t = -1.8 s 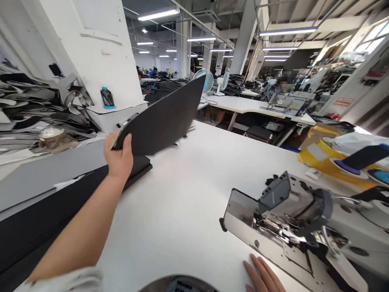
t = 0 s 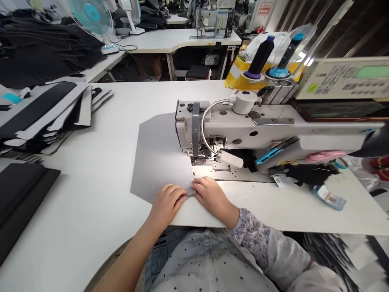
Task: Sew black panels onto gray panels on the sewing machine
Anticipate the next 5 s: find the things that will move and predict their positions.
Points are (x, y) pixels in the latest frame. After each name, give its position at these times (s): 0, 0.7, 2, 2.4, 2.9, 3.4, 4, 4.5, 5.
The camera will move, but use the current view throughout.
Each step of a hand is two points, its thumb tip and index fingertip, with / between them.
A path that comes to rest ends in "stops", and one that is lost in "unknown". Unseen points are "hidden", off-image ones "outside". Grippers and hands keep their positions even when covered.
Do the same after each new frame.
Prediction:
gray fabric panel: (162, 158) (161, 159) (166, 131) (165, 131) (132, 204) (132, 194) (143, 197) (147, 201) (135, 208)
black fabric panel: (15, 199) (15, 199) (15, 199) (15, 199) (15, 199) (15, 199) (15, 199) outside (132, 187)
left hand: (184, 198)/(186, 196) (183, 198)/(190, 193) (182, 159)/(186, 161) (168, 156)/(167, 157) (187, 177)/(191, 171) (184, 171)/(194, 164) (129, 172)/(127, 160) outside (151, 198)/(167, 186)
right hand: (194, 191)/(189, 188) (196, 193)/(195, 194) (193, 170)/(192, 162) (193, 169)/(192, 165) (192, 176)/(198, 181) (192, 173)/(196, 179) (191, 176)/(199, 182) (190, 180)/(200, 185) (194, 173)/(199, 179)

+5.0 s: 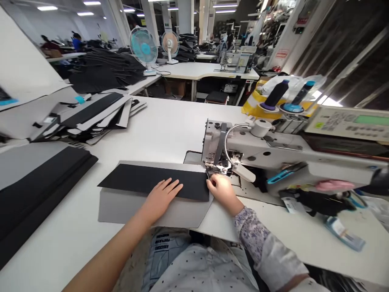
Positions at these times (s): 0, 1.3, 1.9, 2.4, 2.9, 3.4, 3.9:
gray fabric panel: (155, 200) (164, 195) (156, 189) (157, 185) (161, 172) (163, 165) (163, 166)
black fabric panel: (155, 182) (170, 181) (158, 171) (162, 167) (165, 157) (166, 150) (166, 151)
left hand: (169, 195)/(183, 187) (117, 172)/(114, 171) (196, 181)/(199, 171) (201, 177)/(211, 173) (197, 170)/(204, 170) (198, 167)/(202, 167) (193, 173)/(197, 171)
right hand: (209, 180)/(213, 187) (172, 224)/(166, 215) (208, 181)/(205, 179) (211, 178)/(207, 178) (210, 177)/(207, 176) (211, 177)/(207, 171) (211, 177)/(208, 171)

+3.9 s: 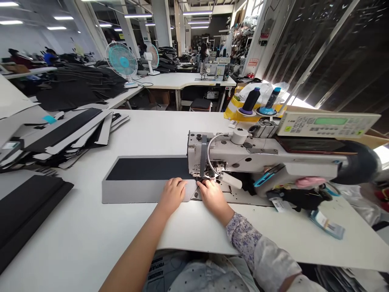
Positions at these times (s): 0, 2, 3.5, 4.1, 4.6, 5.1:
gray fabric panel: (150, 184) (144, 196) (177, 224) (179, 224) (178, 224) (177, 211)
black fabric panel: (152, 168) (146, 180) (156, 206) (159, 203) (159, 203) (159, 194)
small black fabric tab: hidden hidden (228, 191) (202, 188) (198, 180) hidden
left hand: (183, 187)/(187, 183) (186, 180)/(194, 180) (190, 180)/(190, 180) (195, 187)/(196, 189) (195, 188)/(196, 185) (192, 179)/(192, 180)
right hand: (201, 188)/(198, 182) (226, 181)/(222, 179) (225, 187)/(222, 182) (205, 190)/(200, 185) (205, 185)/(199, 184) unknown

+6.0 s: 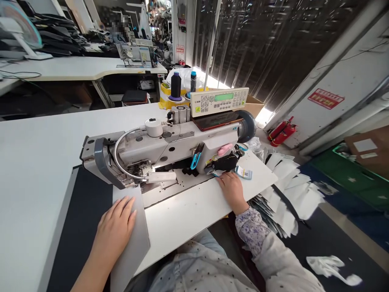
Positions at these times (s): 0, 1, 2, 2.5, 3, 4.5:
gray fabric panel: (122, 247) (117, 239) (113, 226) (108, 216) (103, 221) (109, 185)
black fabric panel: (82, 227) (83, 232) (81, 218) (76, 220) (78, 218) (87, 185)
small black fabric tab: hidden hidden hidden (141, 214) (131, 201) hidden
left hand: (134, 213)/(133, 200) (126, 194)/(128, 203) (127, 195)/(131, 194) (151, 215)/(151, 217) (128, 207)/(133, 201) (124, 197)/(128, 197)
right hand: (216, 176)/(218, 179) (139, 211)/(136, 205) (181, 176)/(175, 173) (148, 211)/(147, 208) (145, 201)/(140, 202) (142, 203)/(139, 200)

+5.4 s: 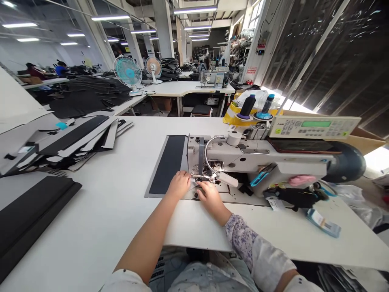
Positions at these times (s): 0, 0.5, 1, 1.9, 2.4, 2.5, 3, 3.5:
gray fabric panel: (177, 168) (161, 188) (163, 189) (165, 187) (167, 173) (167, 170) (165, 167) (160, 171)
black fabric panel: (168, 164) (153, 195) (155, 194) (156, 189) (160, 176) (161, 173) (160, 169) (154, 174)
left hand: (188, 179)/(190, 178) (193, 193)/(200, 191) (196, 191)/(200, 188) (195, 204)/(203, 199) (190, 188)/(196, 186) (189, 185)/(194, 184) (189, 181)/(192, 182) (187, 178)/(189, 177)
right hand: (199, 190)/(196, 183) (199, 197)/(203, 204) (201, 199)/(205, 204) (199, 206)/(200, 209) (197, 195)/(195, 191) (197, 193)/(194, 189) (198, 191)/(194, 186) (200, 185)/(202, 185)

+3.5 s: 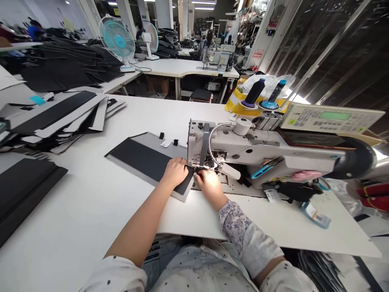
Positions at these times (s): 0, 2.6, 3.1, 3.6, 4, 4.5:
gray fabric panel: (155, 158) hidden (136, 218) stops
black fabric panel: (148, 161) hidden (179, 213) stops
long light gray fabric strip: hidden (350, 252) (386, 271) (322, 194) (167, 224) (170, 223)
right hand: (197, 175)/(199, 175) (367, 268)/(365, 271) (388, 286)/outside outside (175, 220)/(169, 214) (175, 228)/(170, 222)

